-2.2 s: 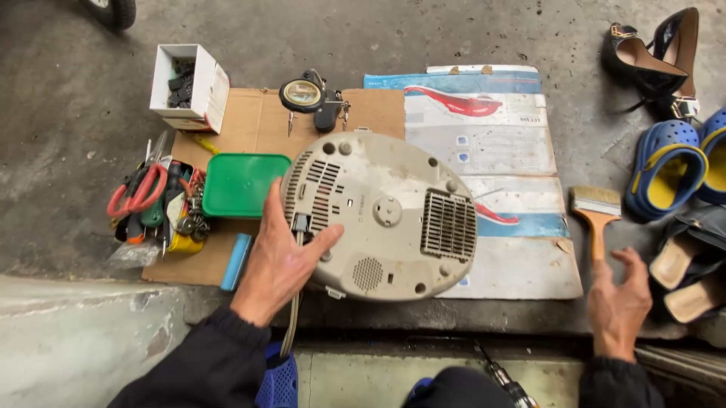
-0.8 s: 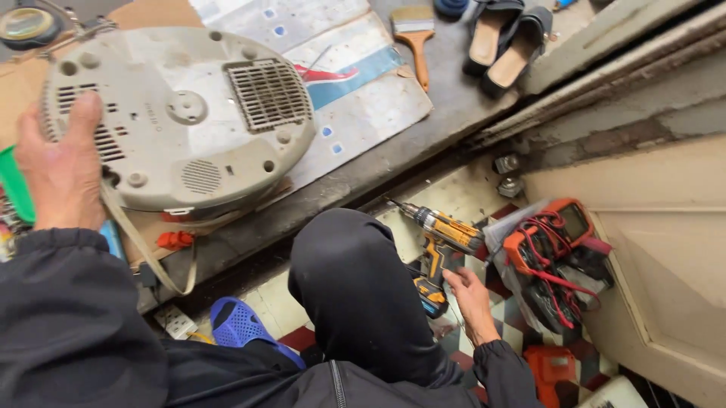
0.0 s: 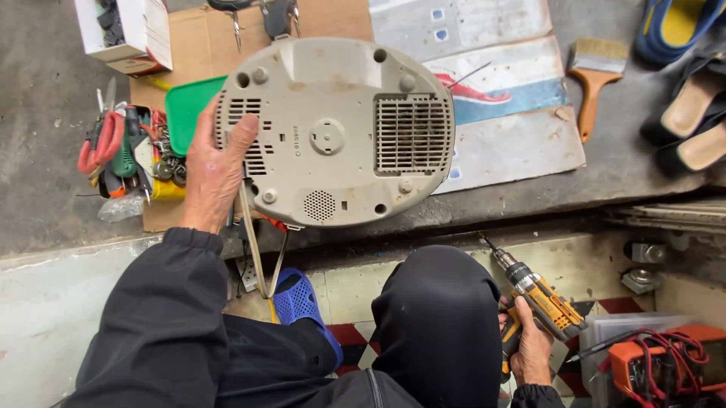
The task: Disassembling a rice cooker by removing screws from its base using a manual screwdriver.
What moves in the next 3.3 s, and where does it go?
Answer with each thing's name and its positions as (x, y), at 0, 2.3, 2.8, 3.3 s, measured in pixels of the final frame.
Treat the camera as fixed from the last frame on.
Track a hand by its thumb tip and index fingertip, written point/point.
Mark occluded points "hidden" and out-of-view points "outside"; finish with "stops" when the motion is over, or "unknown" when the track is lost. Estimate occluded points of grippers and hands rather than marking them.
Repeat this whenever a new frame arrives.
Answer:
yellow and black cordless drill: (539, 308) hidden hidden (559, 299)
light blue flashlight: hidden (148, 271) (175, 342) (271, 282)
left hand: (254, 123)/(229, 92) (158, 267)/(174, 230) (210, 349)/(178, 272) (272, 286)/(284, 243)

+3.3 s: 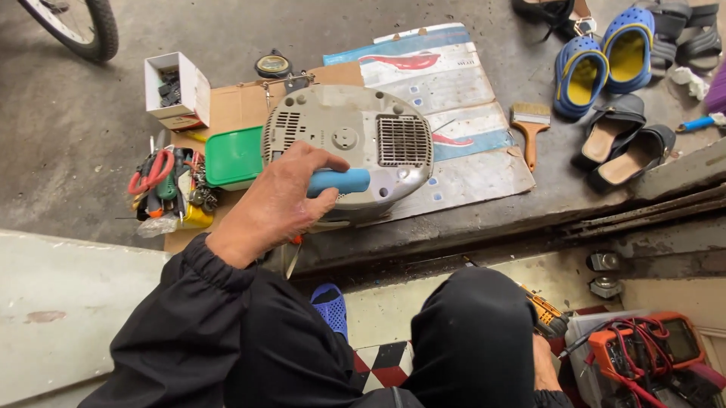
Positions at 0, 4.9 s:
light blue flashlight: (338, 181) (197, 170)
left hand: (335, 193)/(344, 167) (215, 179)/(180, 151)
right hand: (518, 373)/(515, 375) (574, 334)/(575, 330)

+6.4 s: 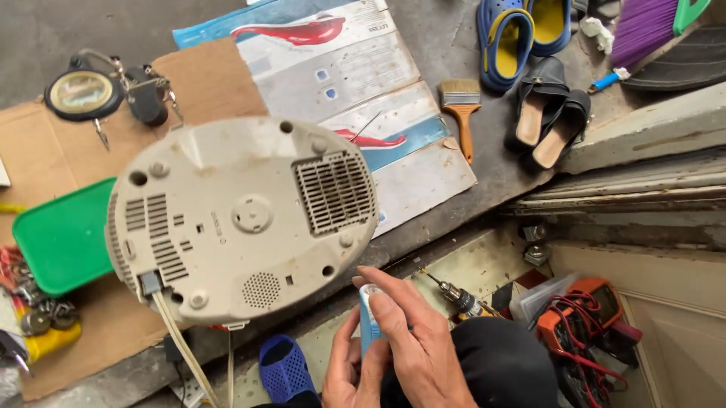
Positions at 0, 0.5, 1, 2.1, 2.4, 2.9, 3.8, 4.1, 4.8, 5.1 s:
light blue flashlight: (370, 321) outside hidden hidden hidden hidden hidden hidden hidden hidden
left hand: (379, 347)/(363, 314) outside unknown
right hand: (379, 304)/(361, 279) outside unknown

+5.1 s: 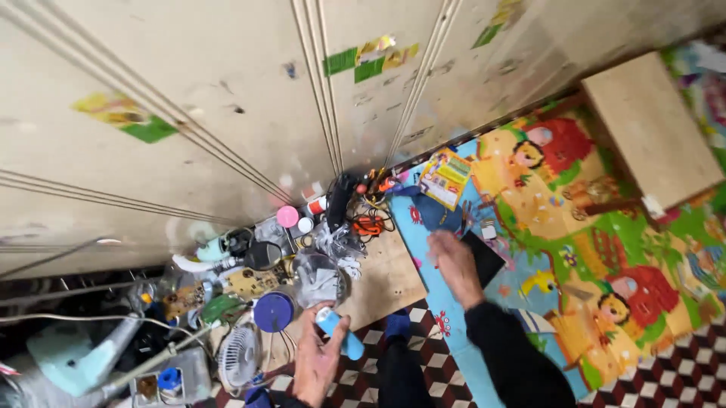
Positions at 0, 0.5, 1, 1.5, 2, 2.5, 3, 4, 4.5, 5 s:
light blue flashlight: (339, 333) (322, 343) (339, 334) (381, 335) (395, 377) outside outside hidden hidden hidden
long blue-handled screwdriver: (404, 190) (387, 186) (411, 177) (367, 288) (362, 348) (358, 394) outside outside hidden hidden
orange-handled screwdriver: (387, 184) (387, 184) (387, 184) (387, 184) (389, 180) (408, 194) (455, 351) outside outside hidden
left hand: (345, 324)/(333, 306) (334, 333)/(319, 325) (350, 328)/(346, 321) (371, 292)/(372, 286) unknown
right hand: (430, 243)/(429, 236) (399, 192)/(403, 183) (422, 182)/(423, 179) (397, 295)/(389, 287) (393, 184)/(392, 174) (423, 192)/(424, 194) (453, 378)/(468, 386) outside unknown

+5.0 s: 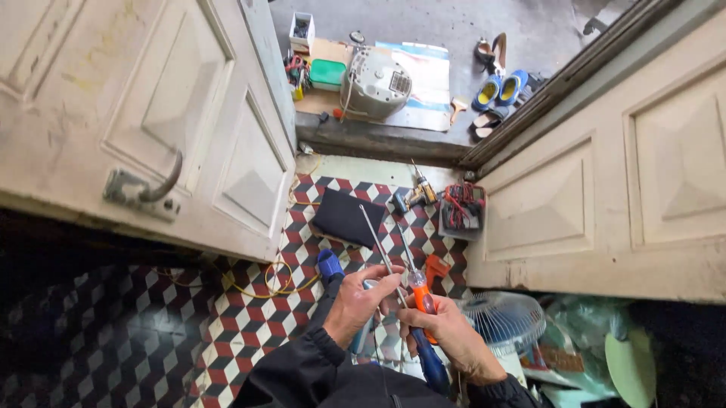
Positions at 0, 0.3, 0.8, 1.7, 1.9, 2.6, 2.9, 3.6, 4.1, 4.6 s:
light blue flashlight: (364, 317) (361, 154) (374, 20) outside outside (365, 39) (366, 49) (330, 86) (328, 92) (336, 80)
long blue-handled screwdriver: (408, 317) (405, 191) (398, 82) outside (390, 2) (380, 53) (386, 50) (412, 67) (409, 67) (397, 66)
orange-handled screwdriver: (421, 291) (422, 172) (416, 80) (453, 35) (443, 62) (430, 101) (404, 74) stops
left hand: (397, 279)/(404, 275) (399, 153)/(399, 165) (402, 56)/(390, 70) outside outside/(374, 0) (367, 41)/(365, 48) (370, 41)/(371, 45) (316, 90)/(315, 88) (311, 98)/(312, 100) (326, 86)/(319, 88)
right hand: (403, 314)/(403, 316) (404, 192)/(402, 198) (399, 93)/(395, 103) (448, 31)/(444, 44) (443, 54)/(440, 66) (428, 99)/(436, 100) (411, 52)/(411, 46) (427, 57)/(430, 55) (420, 58)/(424, 55) (399, 63)/(405, 57)

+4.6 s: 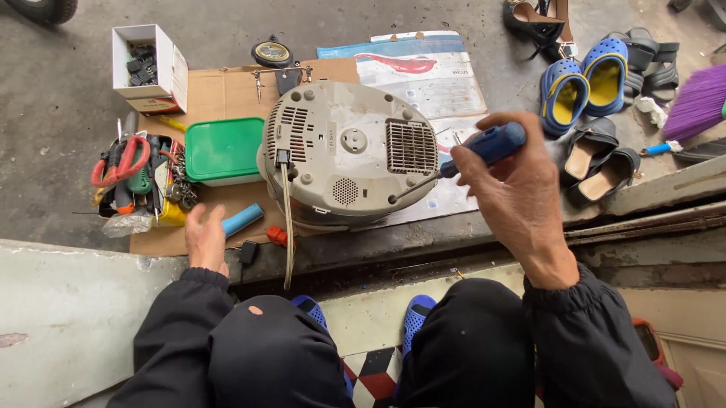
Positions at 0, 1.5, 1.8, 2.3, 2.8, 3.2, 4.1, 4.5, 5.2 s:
left hand: (218, 207)/(205, 204) (329, 211)/(297, 138) stops
right hand: (455, 159)/(482, 131) (433, 165)/(451, 141) (449, 171)/(452, 141) (448, 158)/(466, 135) (459, 154)/(481, 134) (441, 170)/(458, 144) (464, 168)/(485, 141) (462, 165)/(485, 142) (415, 180)/(413, 170)

